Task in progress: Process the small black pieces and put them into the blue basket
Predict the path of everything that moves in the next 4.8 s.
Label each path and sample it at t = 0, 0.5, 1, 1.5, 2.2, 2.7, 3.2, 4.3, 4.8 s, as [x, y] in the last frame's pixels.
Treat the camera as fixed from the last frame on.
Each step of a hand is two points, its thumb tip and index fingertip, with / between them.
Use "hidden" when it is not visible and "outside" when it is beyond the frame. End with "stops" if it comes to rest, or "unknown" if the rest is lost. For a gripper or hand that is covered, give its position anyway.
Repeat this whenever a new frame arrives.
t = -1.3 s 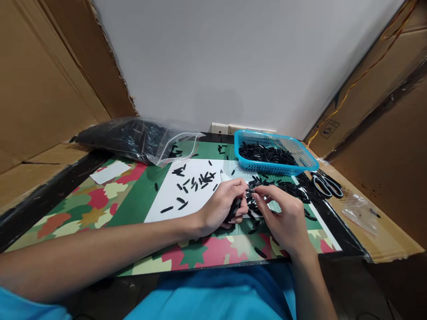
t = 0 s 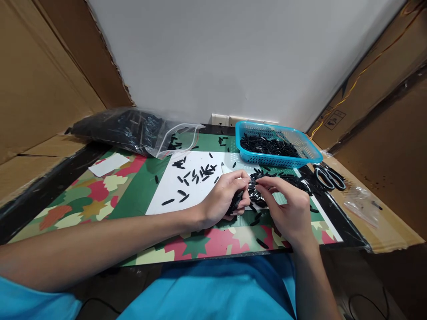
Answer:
bunch of small black pieces: [236, 201] [235, 200] [235, 204] [238, 209] [239, 216] [237, 218] [239, 219] [237, 205] [236, 204]
small black piece: [253, 181] [257, 183] [252, 182] [256, 183] [260, 187] [259, 189] [261, 191] hidden hidden
left hand: [253, 178]/[246, 188] [249, 175]/[246, 190] [254, 178]/[246, 192] [261, 183]/[251, 196] [261, 190]/[256, 202] [259, 192]/[257, 202] [258, 193]/[259, 203] [251, 173]/[250, 190] [246, 168]/[249, 186]
right hand: [261, 186]/[255, 185] [265, 187]/[260, 187] [261, 187]/[255, 184] [265, 190]/[256, 189] [267, 193]/[263, 192] [266, 196]/[261, 193] [264, 194]/[266, 194] [277, 182]/[272, 177] [253, 192]/[253, 196]

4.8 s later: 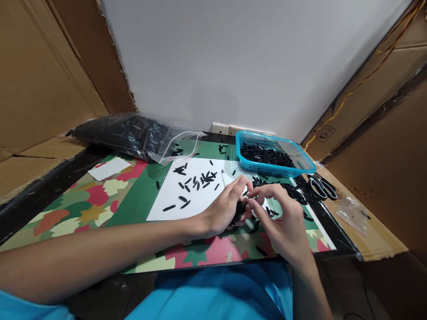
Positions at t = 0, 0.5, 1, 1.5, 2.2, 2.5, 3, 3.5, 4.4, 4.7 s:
small black piece: hidden hidden [245, 200] [260, 193] [256, 190] [254, 189] [254, 191] [268, 199] [257, 197] [257, 196]
left hand: [249, 176]/[251, 194] [252, 179]/[254, 193] [253, 178]/[254, 194] [258, 185]/[250, 200] [255, 182]/[248, 197] [257, 184]/[248, 198] [257, 183]/[246, 198] [256, 185]/[247, 200] [257, 190]/[252, 205] [257, 190]/[251, 206]
right hand: [255, 199]/[255, 203] [249, 202]/[239, 202] [250, 202]/[245, 205] [263, 191]/[261, 198] [260, 192]/[259, 190] [259, 193]/[257, 191] [261, 196]/[256, 195] [275, 205]/[287, 189] [265, 203]/[268, 186] [266, 202]/[265, 189]

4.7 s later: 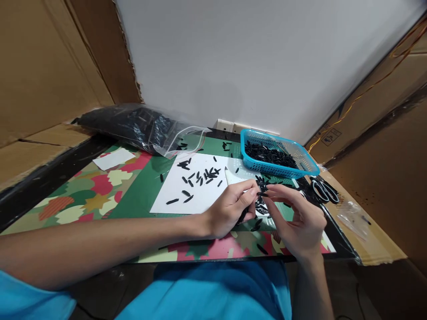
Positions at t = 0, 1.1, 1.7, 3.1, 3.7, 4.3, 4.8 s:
small black piece: hidden [247, 200] [261, 193] [261, 189] [260, 189] [260, 190] [259, 193]
left hand: [262, 188]/[254, 204] [254, 172]/[258, 185] [265, 185]/[254, 199] [262, 182]/[251, 200] stops
right hand: [269, 200]/[270, 188] [252, 200]/[248, 203] [265, 192]/[268, 188] [265, 191]/[263, 192] [265, 196]/[262, 192] [263, 196]/[263, 192] [262, 199]/[261, 196]

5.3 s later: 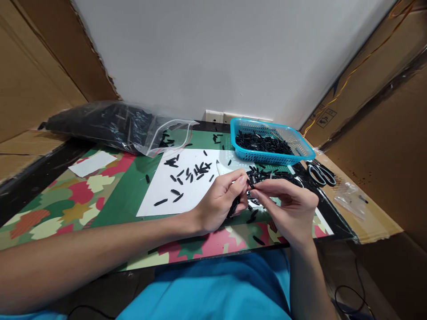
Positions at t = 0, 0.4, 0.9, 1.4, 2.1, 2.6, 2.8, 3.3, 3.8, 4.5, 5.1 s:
bunch of small black pieces: [234, 206] [234, 206] [234, 206] [234, 209] [228, 197] [231, 199] [230, 199] [231, 201] [231, 202] [231, 208] [231, 204]
small black piece: [250, 187] [251, 186] [252, 184] [252, 184] [267, 177] hidden hidden hidden hidden hidden hidden
small black piece: hidden hidden hidden hidden hidden hidden hidden hidden [234, 200] [257, 182] [252, 182]
left hand: [251, 176]/[242, 193] [250, 176]/[245, 194] [250, 177]/[243, 196] [251, 178]/[243, 198] [242, 166]/[242, 180] [244, 166]/[247, 185] [244, 166]/[246, 185] [246, 168]/[246, 186] [247, 170]/[246, 187] [255, 178]/[247, 193] [254, 176]/[244, 190]
right hand: [253, 192]/[254, 189] [254, 192]/[254, 192] [256, 189]/[255, 187] [256, 189]/[255, 189] [272, 177]/[269, 179] [234, 205]/[239, 204] [236, 202]/[237, 204] [243, 197]/[241, 201] [240, 200]/[235, 204] [261, 180]/[261, 184] [256, 182]/[254, 185]

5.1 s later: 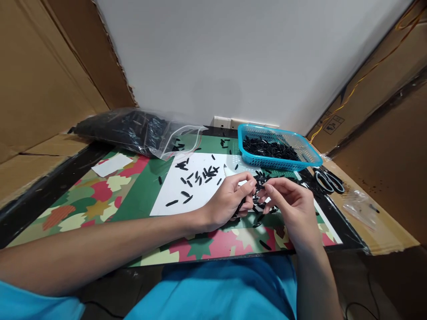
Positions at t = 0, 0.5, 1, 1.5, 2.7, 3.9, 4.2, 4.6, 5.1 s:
bunch of small black pieces: [240, 205] [242, 210] [244, 210] [245, 213] [243, 210] [238, 208] [239, 207] stops
left hand: [262, 179]/[252, 193] [267, 184]/[253, 201] [265, 183]/[252, 198] [267, 195]/[255, 207] [260, 180]/[248, 201] [253, 177]/[246, 198] [254, 172]/[250, 193] [251, 169]/[251, 189] [254, 171]/[251, 197]
right hand: [264, 185]/[262, 188] [265, 184]/[263, 188] [271, 191]/[263, 187] [269, 194]/[260, 191] [262, 191]/[262, 186] [288, 161]/[296, 149] [256, 195]/[250, 191] [249, 202]/[241, 201] [255, 202]/[252, 204]

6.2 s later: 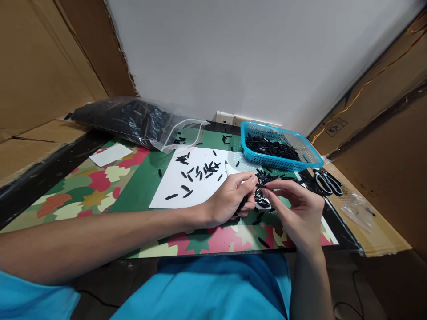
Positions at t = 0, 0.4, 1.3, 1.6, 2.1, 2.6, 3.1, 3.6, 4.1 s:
left hand: [264, 176]/[251, 193] [263, 177]/[252, 193] [266, 181]/[257, 190] [264, 178]/[257, 187] [266, 182]/[260, 189] [266, 184]/[261, 191] [266, 180]/[252, 196] stops

